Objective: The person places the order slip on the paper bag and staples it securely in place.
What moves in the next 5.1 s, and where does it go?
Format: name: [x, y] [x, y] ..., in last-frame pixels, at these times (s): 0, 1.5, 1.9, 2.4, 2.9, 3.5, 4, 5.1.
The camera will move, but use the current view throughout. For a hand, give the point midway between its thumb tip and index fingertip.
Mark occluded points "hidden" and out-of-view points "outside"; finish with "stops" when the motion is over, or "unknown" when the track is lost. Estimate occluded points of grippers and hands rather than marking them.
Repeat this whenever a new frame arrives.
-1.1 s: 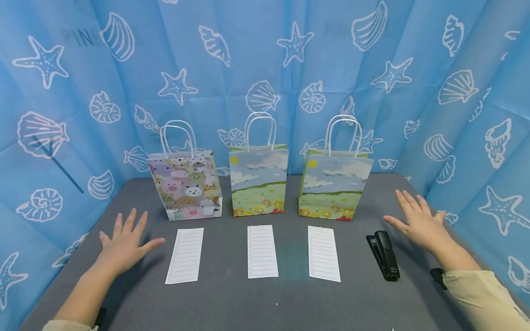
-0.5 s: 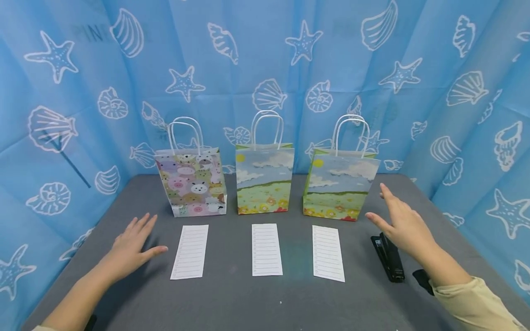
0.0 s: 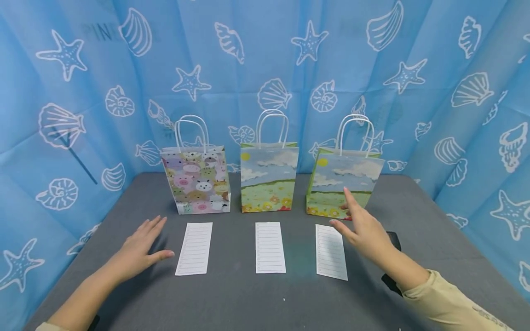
left hand: [176, 237] [187, 239] [186, 237] [187, 235] [188, 235] [193, 237] [194, 236] [194, 229]
right hand: [342, 204] [264, 226] [252, 227] [237, 226] [217, 229] [210, 229] [211, 231] [216, 228]

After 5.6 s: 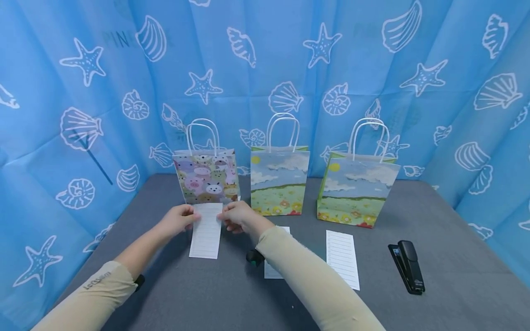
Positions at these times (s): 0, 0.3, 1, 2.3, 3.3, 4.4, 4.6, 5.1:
white lined order slip: [206, 231] [207, 218] [206, 199] [205, 184] [207, 179] stops
left hand: [204, 218] [203, 207] [202, 185] [200, 170] [198, 159] stops
right hand: [224, 217] [223, 207] [221, 187] [215, 157] [219, 160] [224, 150] [232, 149] [275, 155]

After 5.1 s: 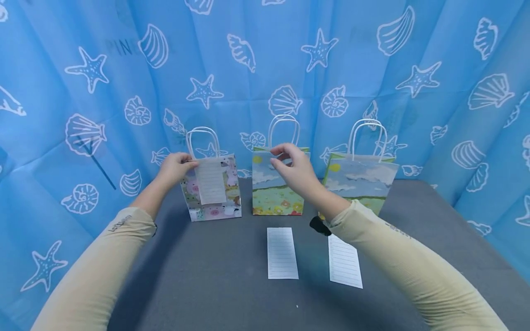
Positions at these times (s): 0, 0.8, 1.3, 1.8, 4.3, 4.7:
right hand: [276, 156] [346, 162] [391, 170] [417, 187] unknown

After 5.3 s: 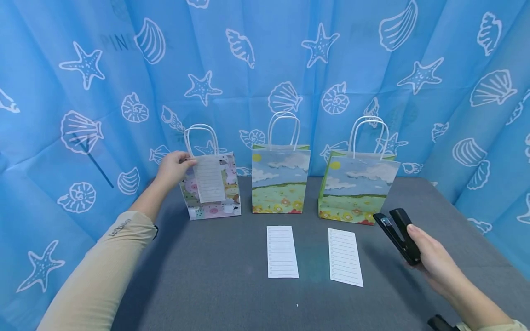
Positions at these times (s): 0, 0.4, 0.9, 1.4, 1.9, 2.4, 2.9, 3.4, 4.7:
black stapler: [400, 236] [384, 236] [360, 223] [349, 215] [335, 218] [317, 210] [286, 208] [263, 175] [228, 150]
right hand: [411, 226] [387, 227] [374, 222] [366, 197] [347, 200] [331, 196] [296, 192] [269, 168] [224, 156]

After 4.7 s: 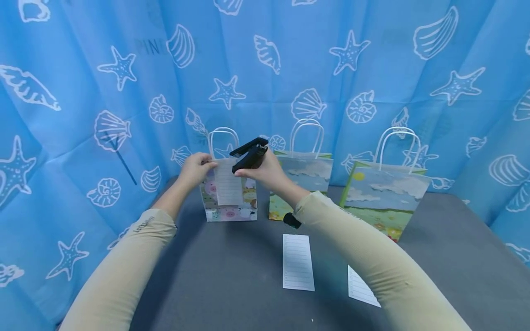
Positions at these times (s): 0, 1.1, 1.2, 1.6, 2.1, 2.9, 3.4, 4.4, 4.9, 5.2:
black stapler: [250, 154] [227, 143] [227, 142] [226, 142] [223, 142] [223, 147] [225, 147] [226, 144] [228, 138] [260, 130]
left hand: [221, 163] [221, 163] [221, 163] [221, 164] [220, 161] [221, 163] [225, 163] [234, 162] [225, 166] [223, 164]
right hand: [245, 160] [226, 144] [226, 144] [224, 143] [221, 142] [223, 147] [224, 149] [225, 146] [228, 139] [259, 128]

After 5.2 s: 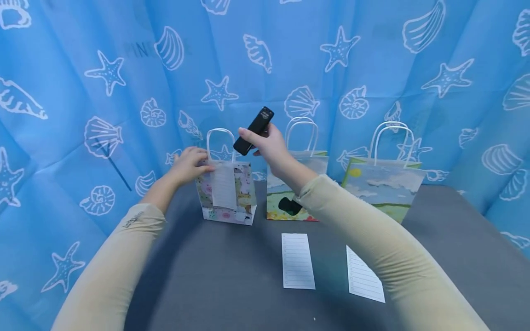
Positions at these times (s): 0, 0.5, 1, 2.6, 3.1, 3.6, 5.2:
black stapler: [253, 131] [309, 149] [375, 176] [455, 248] [453, 253] [450, 258] [432, 270]
left hand: [217, 166] [217, 167] [215, 159] [222, 203] [226, 207] [229, 210] [237, 220]
right hand: [252, 128] [313, 138] [386, 163] [465, 234] unknown

